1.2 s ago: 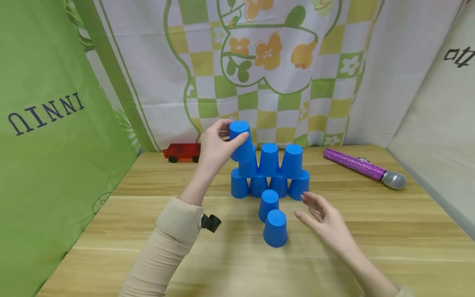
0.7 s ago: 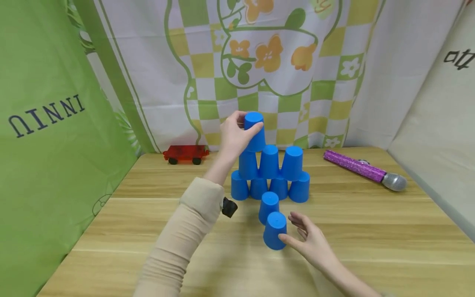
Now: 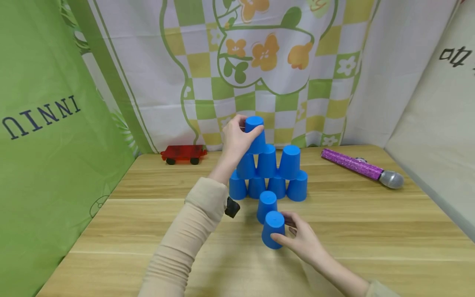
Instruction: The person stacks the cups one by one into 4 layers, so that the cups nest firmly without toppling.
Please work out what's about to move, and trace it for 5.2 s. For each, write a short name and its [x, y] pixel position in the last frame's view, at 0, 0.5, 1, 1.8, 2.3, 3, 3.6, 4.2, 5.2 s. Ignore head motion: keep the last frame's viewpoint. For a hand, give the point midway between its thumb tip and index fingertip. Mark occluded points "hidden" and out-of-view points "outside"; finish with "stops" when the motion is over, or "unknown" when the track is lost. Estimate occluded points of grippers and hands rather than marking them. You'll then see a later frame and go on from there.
blue plastic cup: [273, 230] [273, 230] [276, 231] [298, 211] [315, 178] [291, 132] [282, 135] stops
blue plastic cup: [267, 206] [267, 206] [267, 206] [267, 206] [267, 206] [268, 208] [268, 208] [268, 208] [242, 189]
left hand: [259, 123] [256, 126] [248, 147] [261, 186] [268, 195] [271, 196] [273, 197] [273, 198] [245, 177]
right hand: [278, 222] [277, 221] [279, 219] [304, 198] [321, 167] [296, 119] [286, 123] [285, 126] [311, 154]

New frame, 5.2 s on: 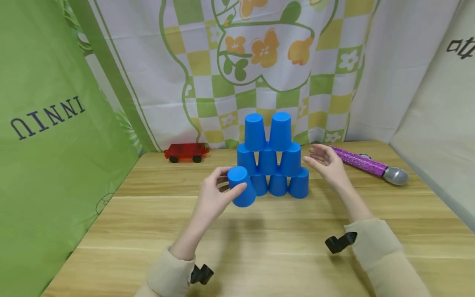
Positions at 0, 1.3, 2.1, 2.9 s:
blue plastic cup: [241, 186] [242, 105] [264, 98] [265, 100]
left hand: [244, 175] [245, 90] [267, 84] [268, 86]

